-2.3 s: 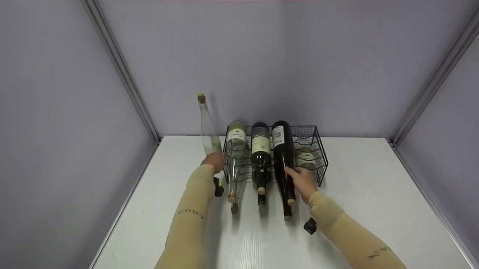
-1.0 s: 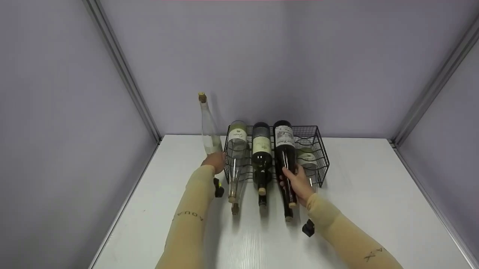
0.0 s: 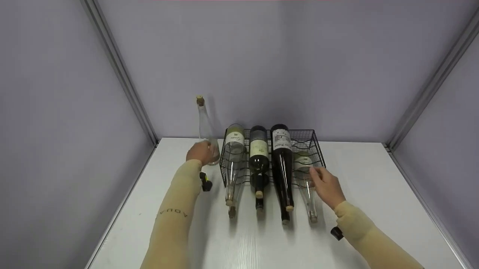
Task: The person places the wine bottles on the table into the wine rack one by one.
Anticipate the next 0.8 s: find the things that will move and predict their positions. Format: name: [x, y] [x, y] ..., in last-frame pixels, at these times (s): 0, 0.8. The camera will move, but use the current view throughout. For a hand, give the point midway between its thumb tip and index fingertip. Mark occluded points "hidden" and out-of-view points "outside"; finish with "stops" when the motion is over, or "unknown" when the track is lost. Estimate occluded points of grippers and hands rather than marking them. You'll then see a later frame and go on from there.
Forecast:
left hand: [211, 145] [205, 103]
right hand: [309, 170] [340, 173]

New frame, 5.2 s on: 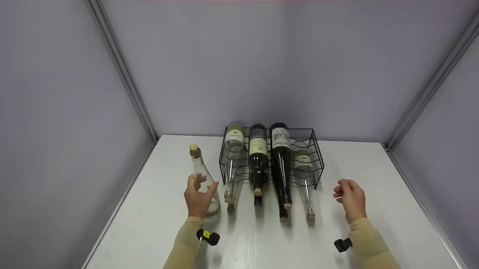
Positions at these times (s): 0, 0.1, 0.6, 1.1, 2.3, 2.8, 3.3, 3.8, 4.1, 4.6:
clear glass wine bottle with cork: [207, 190] [207, 190] [207, 192] [207, 191] [212, 163] [228, 173] [241, 176] [244, 174] [244, 174] [254, 153]
left hand: [208, 179] [208, 179] [207, 181] [208, 182] [210, 164] [235, 172] [252, 177] [257, 176] [258, 179] [253, 161]
right hand: [339, 181] [339, 181] [340, 181] [338, 181] [333, 165] [314, 159] [284, 172] [273, 188] [274, 188] [284, 173]

